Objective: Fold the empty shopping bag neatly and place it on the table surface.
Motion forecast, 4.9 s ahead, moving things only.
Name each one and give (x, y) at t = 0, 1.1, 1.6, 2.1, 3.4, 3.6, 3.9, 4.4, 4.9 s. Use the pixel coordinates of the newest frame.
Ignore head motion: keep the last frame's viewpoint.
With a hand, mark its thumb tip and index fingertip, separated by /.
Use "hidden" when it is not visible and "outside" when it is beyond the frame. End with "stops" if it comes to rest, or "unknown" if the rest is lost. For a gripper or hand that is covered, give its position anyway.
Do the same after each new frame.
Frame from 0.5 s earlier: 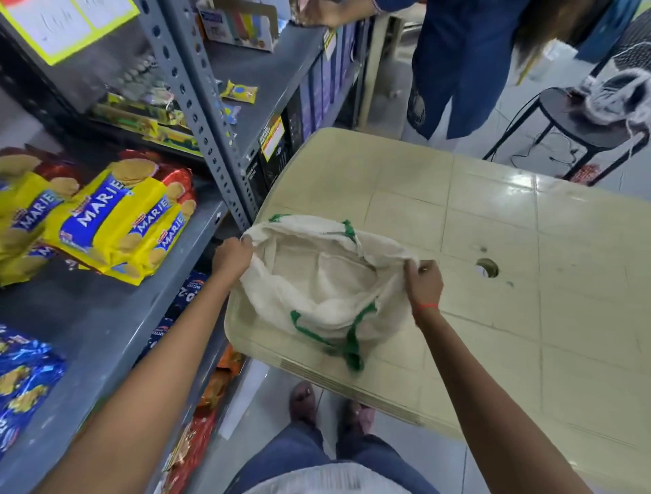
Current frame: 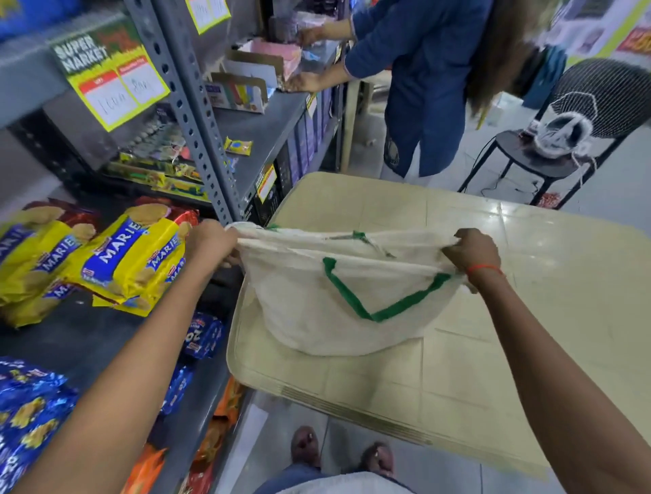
white cloth bag with green handles: (346, 293) (360, 257) (399, 146) (378, 269) (378, 291) (375, 295) (380, 297) (388, 300) (383, 308)
left hand: (231, 234)/(230, 244) (245, 165)/(249, 169) (227, 33)/(248, 20) (235, 285)/(251, 295) (309, 294)/(291, 300) (317, 328)/(300, 335) (315, 315)/(303, 329) (305, 327)/(309, 326) (350, 285)/(344, 280)
right hand: (450, 245)/(454, 246) (512, 228)/(509, 218) (606, 89)/(583, 65) (515, 324)/(507, 314) (391, 336)/(399, 309) (409, 309)/(402, 287) (384, 303)/(384, 293) (358, 380)/(362, 372) (424, 311)/(427, 313)

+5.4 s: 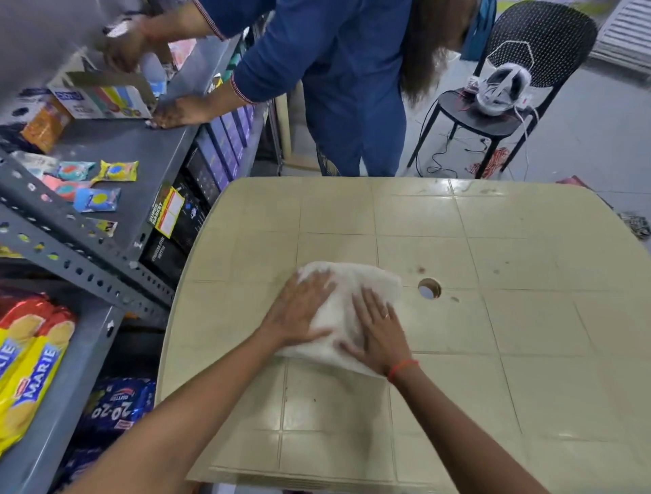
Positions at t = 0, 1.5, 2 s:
white cloth bag with green handles: (341, 314) (334, 369) (246, 399)
left hand: (334, 319)/(328, 279) (316, 403)/(324, 350) (227, 459)/(228, 382)
right hand: (341, 336)/(360, 293) (329, 405)/(348, 351) (249, 448)/(257, 389)

